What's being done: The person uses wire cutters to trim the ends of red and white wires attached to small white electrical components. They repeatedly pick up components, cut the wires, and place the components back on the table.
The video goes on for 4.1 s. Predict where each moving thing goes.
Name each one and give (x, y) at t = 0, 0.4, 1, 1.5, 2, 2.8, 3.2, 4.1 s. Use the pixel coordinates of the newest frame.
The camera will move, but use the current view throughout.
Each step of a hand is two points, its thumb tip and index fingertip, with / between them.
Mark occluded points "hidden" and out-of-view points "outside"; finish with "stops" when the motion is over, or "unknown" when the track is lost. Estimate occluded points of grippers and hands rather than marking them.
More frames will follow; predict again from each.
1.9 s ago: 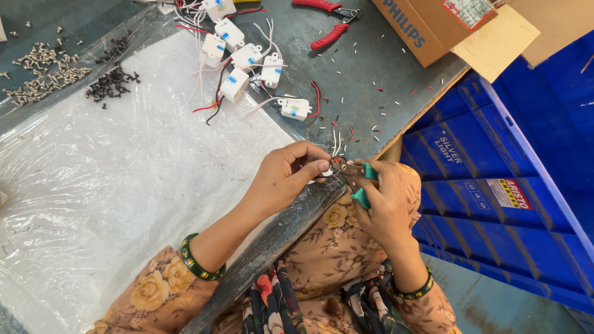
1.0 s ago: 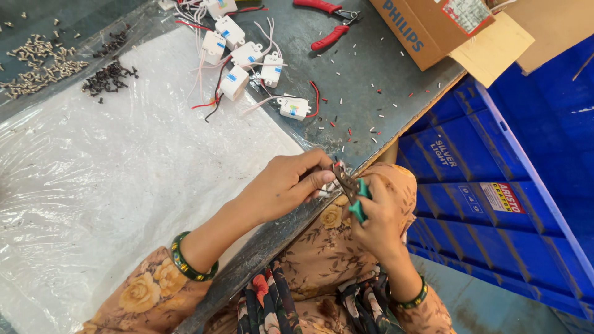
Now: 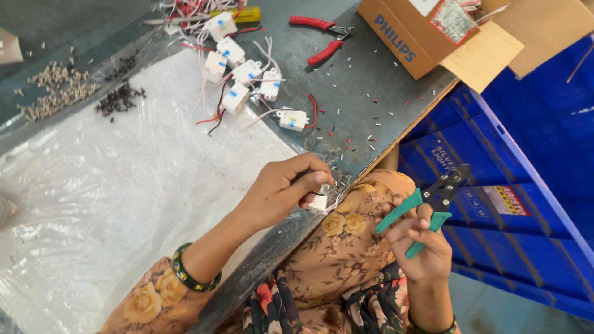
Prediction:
green-handled wire cutters: (430, 201) (424, 215) (424, 232) (416, 224) (414, 224) (387, 199) (414, 214) (409, 211)
white wired component: (318, 201) (320, 202) outside outside hidden hidden hidden hidden
white wired component: (221, 26) (221, 26) (221, 26) (221, 26) (240, 37) (272, 57) (310, 169) hidden
white wired component: (246, 72) (246, 72) (246, 72) (246, 72) (246, 72) (268, 127) (297, 119) (308, 130)
white wired component: (270, 84) (270, 84) (270, 84) (270, 84) (270, 84) (294, 126) (337, 123) (337, 123)
white wired component: (235, 97) (235, 97) (235, 97) (235, 97) (235, 97) (254, 158) (266, 160) (296, 166)
white wired component with green mark: (292, 120) (292, 120) (292, 120) (292, 120) (292, 120) (292, 120) (327, 147) (343, 156)
left hand: (323, 175)/(328, 185) (337, 188)/(339, 192) outside outside (240, 14)/outside (286, 67)/(272, 30) (313, 188)/(321, 168) (348, 193)/(350, 186)
right hand: (413, 232)/(425, 226) (405, 243)/(411, 235) (400, 255)/(405, 248) (393, 252)/(396, 245) (380, 239)/(382, 232) (337, 206)/(334, 197) (383, 237)/(383, 232) (377, 231)/(372, 225)

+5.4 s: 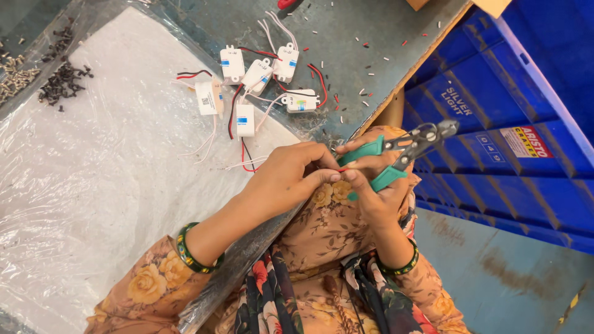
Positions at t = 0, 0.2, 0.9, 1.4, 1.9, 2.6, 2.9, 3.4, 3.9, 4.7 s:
green-handled wire cutters: (399, 153) (400, 150) (383, 152) (365, 154) (350, 146) (358, 144) (359, 150) (361, 151) (348, 171) (396, 130)
left hand: (335, 177)/(330, 171) (336, 179)/(335, 170) (326, 159)/(321, 148) (319, 142)/(323, 131) (321, 141)/(325, 134) (321, 140)/(324, 134) (325, 144)/(325, 136) (326, 145)/(326, 139) (326, 148)/(330, 144) (340, 167)/(338, 163)
right hand: (346, 171)/(352, 168) (350, 169)/(356, 165) (343, 170)/(341, 167) (346, 169)/(332, 163) (351, 164)/(346, 140) (356, 157)/(357, 140) (344, 160)/(356, 150) (356, 157)/(367, 158) (367, 190)/(337, 158) (365, 162)/(361, 152)

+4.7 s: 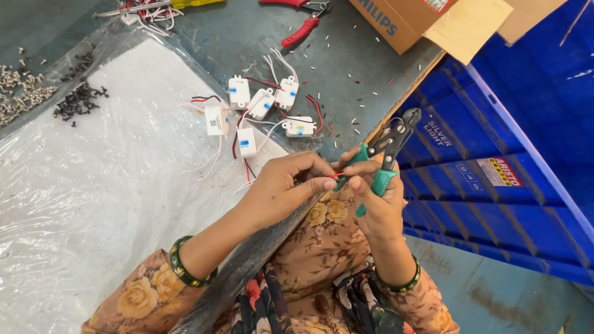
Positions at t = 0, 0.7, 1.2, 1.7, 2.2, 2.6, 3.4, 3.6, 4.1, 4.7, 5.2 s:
green-handled wire cutters: (382, 154) (369, 158) (354, 165) (351, 165) (352, 170) (352, 175) (361, 180) (428, 172) (405, 170) (379, 177) (353, 180)
white wired component: hidden hidden hidden hidden hidden hidden hidden hidden (290, 193) (304, 198) (312, 209)
left hand: (332, 185)/(330, 182) (322, 170)/(328, 169) (317, 164)/(319, 159) (319, 166)/(322, 163) (320, 167)/(323, 163) (322, 167)/(324, 164) (321, 159)/(326, 166) (318, 158)/(317, 170) (291, 151)/(286, 136) (303, 190)/(300, 183) (323, 192)/(319, 164)
right hand: (355, 182)/(351, 173) (362, 167)/(356, 151) (359, 174)/(348, 161) (355, 174)/(350, 165) (336, 179)/(347, 169) (331, 180)/(350, 177) (386, 175)/(340, 169) (435, 178)/(397, 157) (403, 179)/(372, 179) (356, 184)/(344, 178) (331, 197)/(327, 195)

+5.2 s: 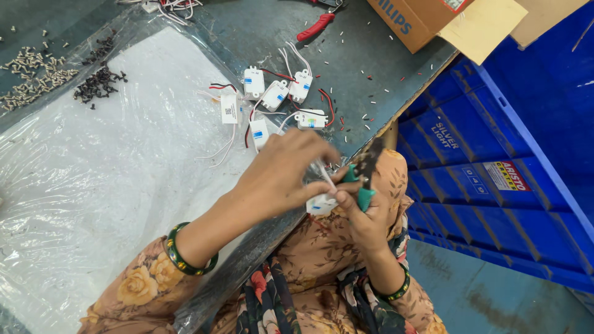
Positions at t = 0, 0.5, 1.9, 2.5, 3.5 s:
green-handled wire cutters: (362, 177) (367, 177) (415, 182) (403, 181) (366, 167)
white wired component: (321, 203) (323, 193) (340, 222) (316, 219) (302, 193)
left hand: (333, 187)/(330, 159) (340, 171)/(344, 166) (360, 211)/(356, 214) (350, 195)/(347, 192) (331, 160)/(339, 152)
right hand: (339, 192)/(335, 191) (340, 192)/(337, 191) (378, 198)/(376, 196) (364, 192)/(363, 189) (355, 180)/(359, 151)

